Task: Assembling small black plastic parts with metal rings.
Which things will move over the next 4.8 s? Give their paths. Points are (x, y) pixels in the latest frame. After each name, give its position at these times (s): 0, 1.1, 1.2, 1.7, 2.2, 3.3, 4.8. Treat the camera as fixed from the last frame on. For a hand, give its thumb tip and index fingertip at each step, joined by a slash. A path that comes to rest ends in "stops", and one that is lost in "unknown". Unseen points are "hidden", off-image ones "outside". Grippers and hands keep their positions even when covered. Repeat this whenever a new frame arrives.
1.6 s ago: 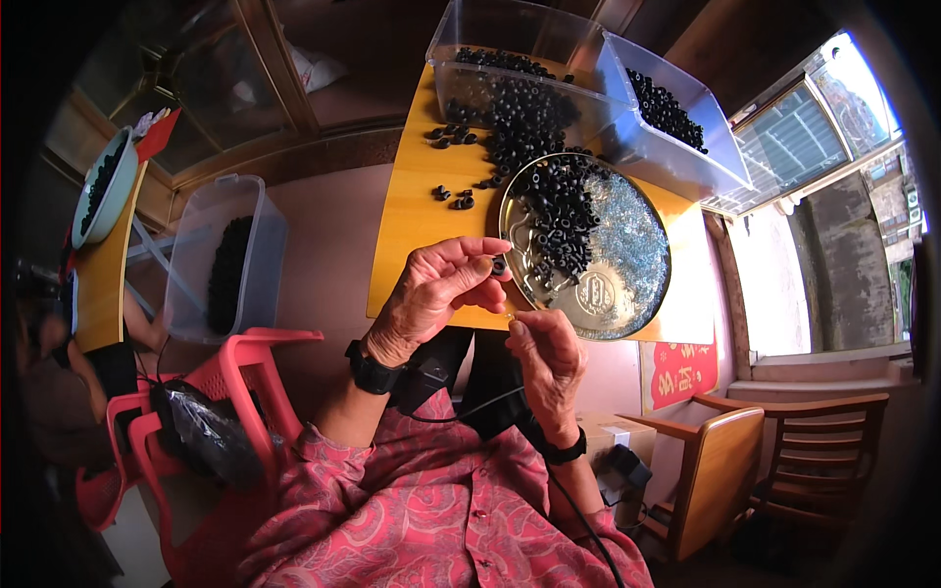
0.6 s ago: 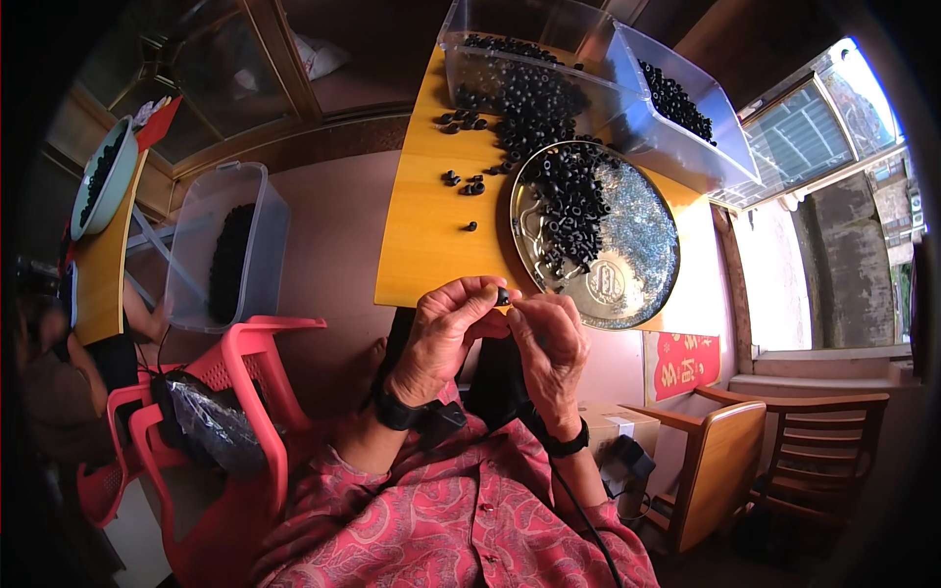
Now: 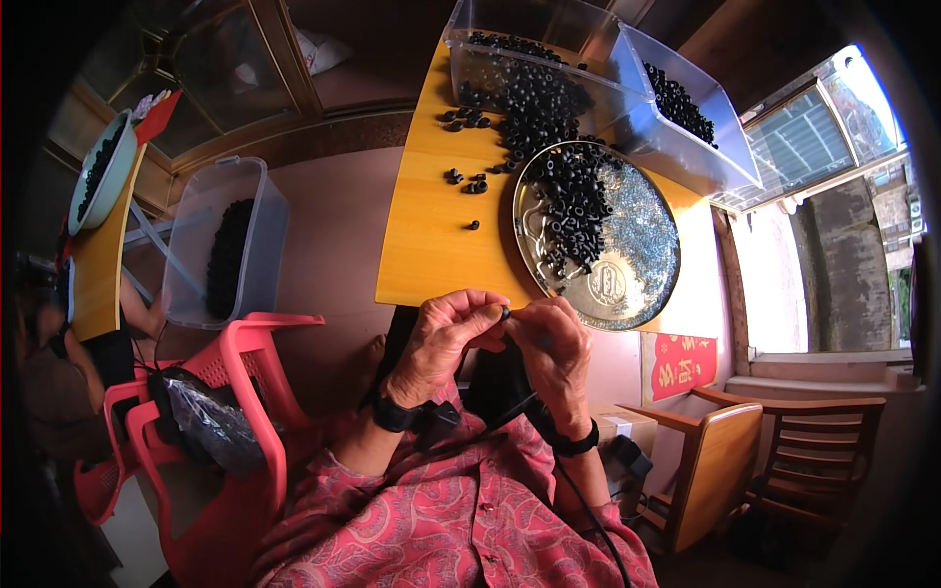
small black plastic part: (504, 313) (494, 317) (492, 317) (489, 317) (490, 317) (497, 318) (531, 316)
left hand: (493, 305)/(504, 305) (483, 309)/(501, 306) (479, 308)/(496, 306) (476, 306)/(492, 305) (477, 309)/(494, 307) (484, 308)/(500, 308) (518, 307)/(537, 306)
right hand: (510, 323)/(522, 314) (505, 322)/(511, 320) (519, 313)/(525, 311) (548, 278)/(543, 269) (553, 280)/(552, 275) (555, 271)/(559, 264) (541, 332)/(550, 319)

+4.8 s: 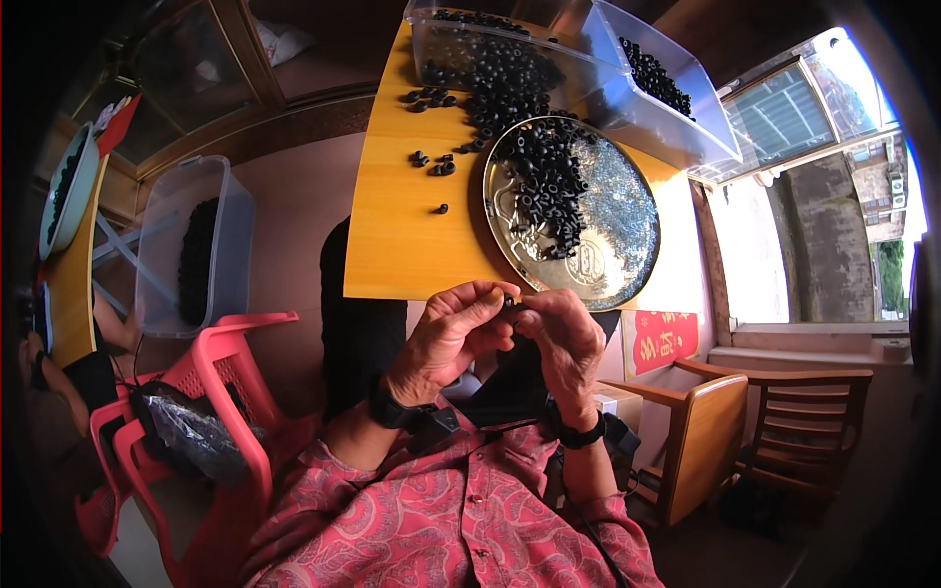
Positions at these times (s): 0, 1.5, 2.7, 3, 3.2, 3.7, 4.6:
left hand: (493, 293)/(512, 290) (495, 308)/(511, 299) (473, 294)/(481, 292) (473, 301)/(478, 299) (469, 306)/(474, 302) (458, 303)/(462, 303) (469, 290)/(474, 280)
right hand: (518, 317)/(528, 304) (514, 322)/(525, 309) (496, 309)/(493, 294) (487, 315)/(492, 303) (484, 318)/(490, 311) (474, 320)/(474, 308) (475, 303)/(484, 299)

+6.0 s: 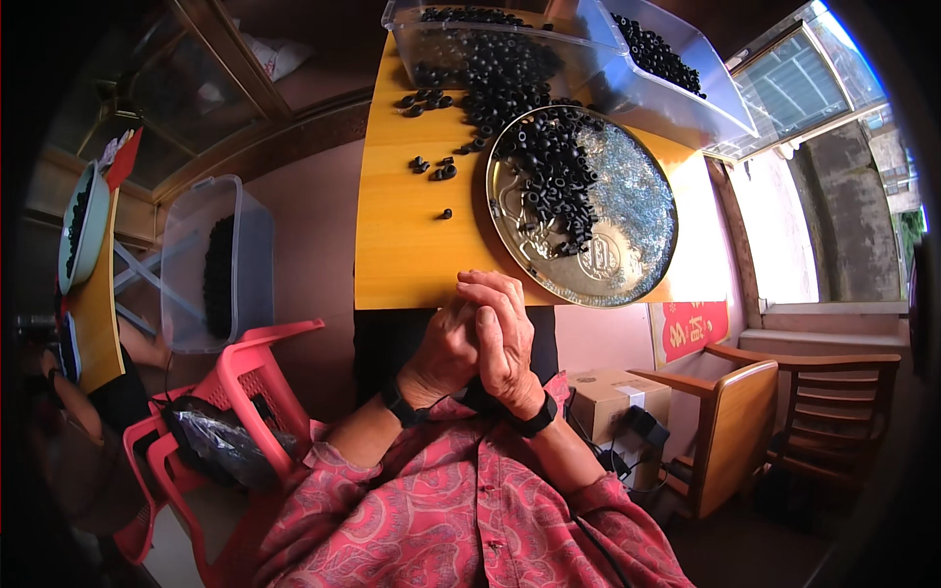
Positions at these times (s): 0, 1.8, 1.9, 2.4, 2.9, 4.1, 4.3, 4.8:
small black plastic part: hidden hidden hidden hidden hidden hidden (497, 293) (529, 297)
left hand: (497, 326)/(494, 302) (499, 311)/(497, 280) (501, 311)/(500, 281) (500, 315)/(503, 292) (493, 307)/(505, 276) (490, 284)/(497, 275) (490, 287)/(500, 280) (522, 290)/(535, 282)
right hand: (484, 311)/(466, 285) (487, 307)/(465, 269) (485, 305)/(464, 271) (481, 285)/(466, 284) (528, 298)/(531, 276) (500, 298)/(508, 291) (504, 305)/(513, 296) (535, 309)/(550, 300)

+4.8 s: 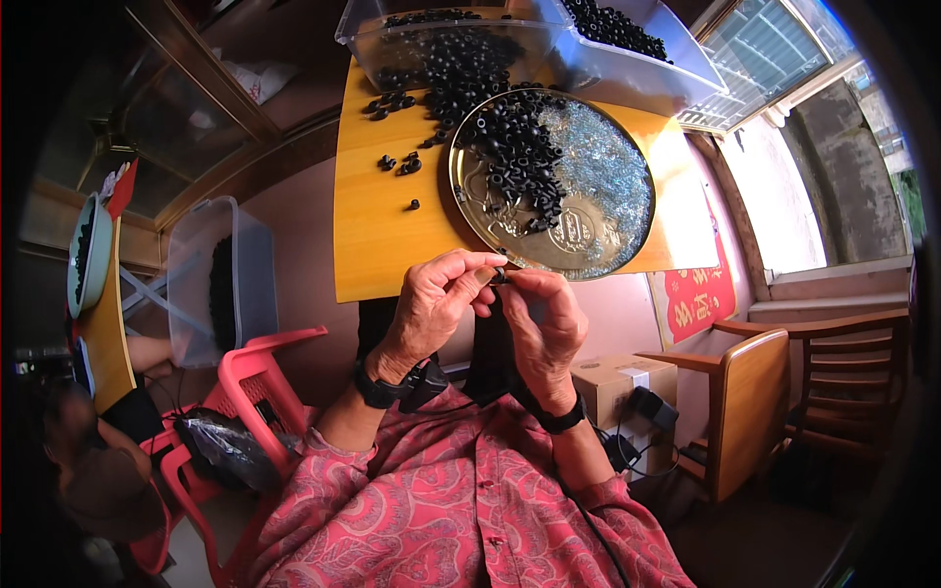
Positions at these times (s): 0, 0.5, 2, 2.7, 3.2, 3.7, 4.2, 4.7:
small black plastic part: (498, 275) (511, 279) hidden hidden hidden hidden hidden (523, 262)
left hand: (488, 268)/(503, 260) (503, 268)/(519, 264) (511, 251)/(527, 248) (517, 257)/(530, 236) (518, 258)/(528, 236) (527, 279)/(532, 252) (515, 258)/(529, 240) (513, 257)/(526, 247)
right hand: (508, 287)/(520, 276) (520, 291)/(526, 280) (524, 269)/(542, 256) (535, 253)/(553, 223) (547, 256)/(554, 223) (509, 242)/(494, 224) (542, 238)/(533, 214) (527, 274)/(539, 265)

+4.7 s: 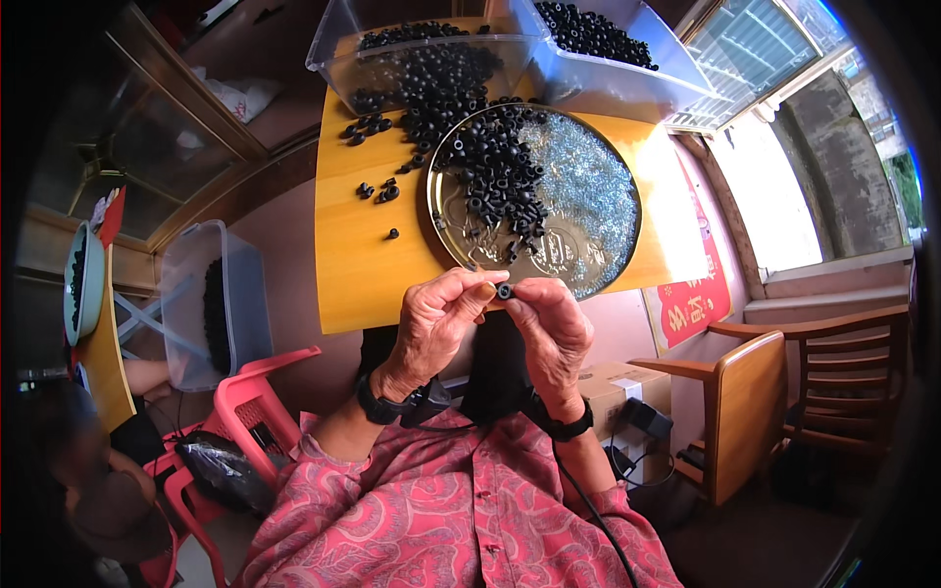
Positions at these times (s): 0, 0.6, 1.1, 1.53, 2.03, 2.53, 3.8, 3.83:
small black plastic part: (393, 234) (393, 234) (393, 234) (401, 243) (411, 255) (432, 277) hidden hidden
left hand: (492, 288)/(506, 276) (485, 284)/(496, 283) (395, 15)/(403, 28) (399, 228)/(389, 217) (418, 257)/(415, 246) (432, 278)/(441, 262) (459, 245)/(457, 230) (460, 245)/(459, 229)
right hand: (508, 302)/(519, 293) (501, 315)/(506, 311) (504, 324)/(505, 318) (511, 320)/(518, 312) (523, 281)/(526, 275) (499, 266)/(497, 261) (484, 219)/(488, 202) (487, 220)/(490, 204)

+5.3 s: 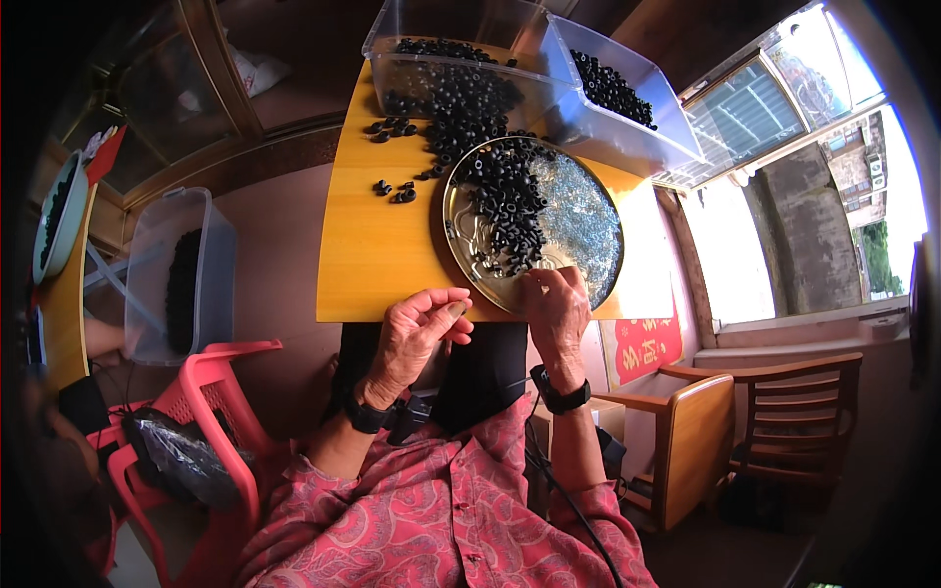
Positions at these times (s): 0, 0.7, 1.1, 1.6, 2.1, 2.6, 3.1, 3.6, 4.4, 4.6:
small black plastic part: (466, 304) (467, 306) (471, 317) (467, 317) (462, 318) (462, 318) (461, 315) (471, 313) (494, 317) (497, 320)
left hand: (458, 305)/(466, 295) (454, 303)/(469, 289) (461, 313)/(472, 304) (452, 317)/(470, 314) (449, 312)/(467, 305) (449, 311)/(467, 304) (450, 310)/(467, 305) (457, 306)/(474, 300) (480, 312)/(501, 306) (482, 315)/(503, 308)
right hand: (531, 278)/(537, 277) (487, 315)/(489, 308) (483, 326)/(485, 320) (467, 323)/(474, 324) (514, 254)/(503, 238) (512, 257)/(509, 246) (510, 268)/(509, 259) (509, 275)/(507, 261) (515, 326)/(514, 315) (515, 332)/(517, 318)

